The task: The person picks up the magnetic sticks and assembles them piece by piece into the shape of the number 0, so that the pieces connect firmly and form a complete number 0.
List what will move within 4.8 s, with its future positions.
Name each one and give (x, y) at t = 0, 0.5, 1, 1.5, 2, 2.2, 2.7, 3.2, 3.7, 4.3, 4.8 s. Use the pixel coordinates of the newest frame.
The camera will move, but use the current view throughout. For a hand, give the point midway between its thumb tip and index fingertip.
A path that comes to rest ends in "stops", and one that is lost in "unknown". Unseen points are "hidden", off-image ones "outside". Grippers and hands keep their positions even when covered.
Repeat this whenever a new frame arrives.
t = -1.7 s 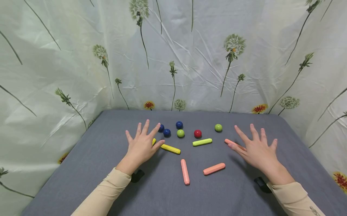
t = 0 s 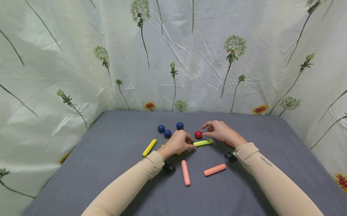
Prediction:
lime green magnetic stick: (203, 143) (203, 143) (203, 143) (203, 143) (198, 143) (197, 141) (197, 136) (200, 136) (202, 137) stops
red magnetic ball: (198, 134) (198, 134) (198, 134) (198, 134) (203, 132) (206, 132) (215, 132) (215, 136) (216, 138) stops
left hand: (194, 147) (194, 147) (195, 147) (195, 147) (190, 144) (188, 143) (188, 137) (192, 136) (194, 137) (193, 139) (182, 133)
right hand: (201, 133) (198, 134) (197, 134) (195, 134) (200, 133) (203, 132) (212, 134) (212, 137) (213, 140) stops

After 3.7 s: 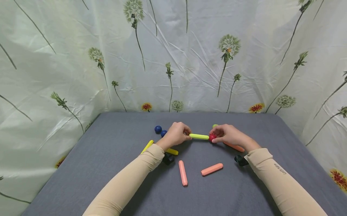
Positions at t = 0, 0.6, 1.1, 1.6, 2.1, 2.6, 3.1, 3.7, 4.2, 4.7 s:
green magnetic ball: hidden hidden (179, 133) (179, 132) (179, 133) (179, 134) (181, 135) (183, 137) stops
left hand: (191, 137) (190, 139) (179, 133) (179, 133) (178, 134) (178, 135) (180, 137) (182, 138) stops

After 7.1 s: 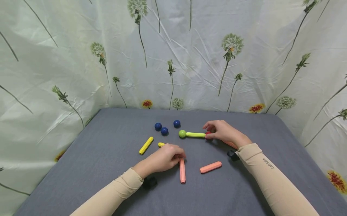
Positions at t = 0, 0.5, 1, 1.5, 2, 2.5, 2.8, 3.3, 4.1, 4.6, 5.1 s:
yellow magnetic stick: (163, 145) (163, 145) (163, 145) (169, 146) (170, 147) (172, 147) (173, 147) (175, 149) (178, 147) stops
pink magnetic stick: (182, 170) (184, 182) stops
left hand: (181, 161) (185, 169) (166, 145) (165, 148) (165, 149) (166, 150) (168, 150) (172, 152) (176, 149) (179, 148) (179, 148)
right hand: (203, 134) (197, 133) (190, 133) (182, 134) stops

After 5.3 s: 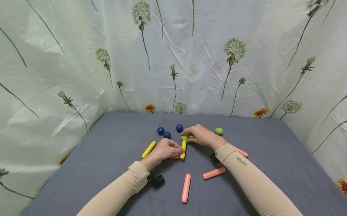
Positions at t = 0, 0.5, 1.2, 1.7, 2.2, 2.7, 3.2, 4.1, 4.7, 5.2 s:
blue magnetic ball: (179, 128) (179, 128) (179, 128) (179, 128) (180, 129) (180, 129) (180, 128) (174, 125) (173, 142) (178, 156)
left hand: (182, 152) (183, 152) (174, 132) (177, 126) (178, 128) (179, 129) (179, 129) (174, 127) (173, 144) (177, 158)

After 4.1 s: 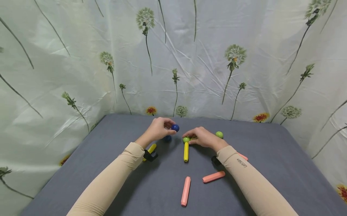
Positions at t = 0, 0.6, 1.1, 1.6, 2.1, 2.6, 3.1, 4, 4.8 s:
blue magnetic ball: (175, 128) (174, 144) (178, 158) stops
left hand: (175, 130) (174, 147) (177, 160) (179, 162) (179, 162) stops
right hand: (184, 141) (183, 137) (182, 137) (182, 137) (182, 137) (182, 137) (182, 137) (183, 138) (185, 149)

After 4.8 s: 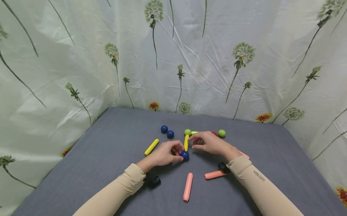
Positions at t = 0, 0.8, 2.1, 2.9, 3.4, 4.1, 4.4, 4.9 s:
yellow magnetic stick: (152, 147) (153, 147) (157, 151) (170, 164) (175, 166) (177, 165) stops
left hand: (182, 156) (155, 145) (155, 152) (169, 166) (173, 167) (176, 167) stops
right hand: (189, 146) (183, 156) (182, 153) stops

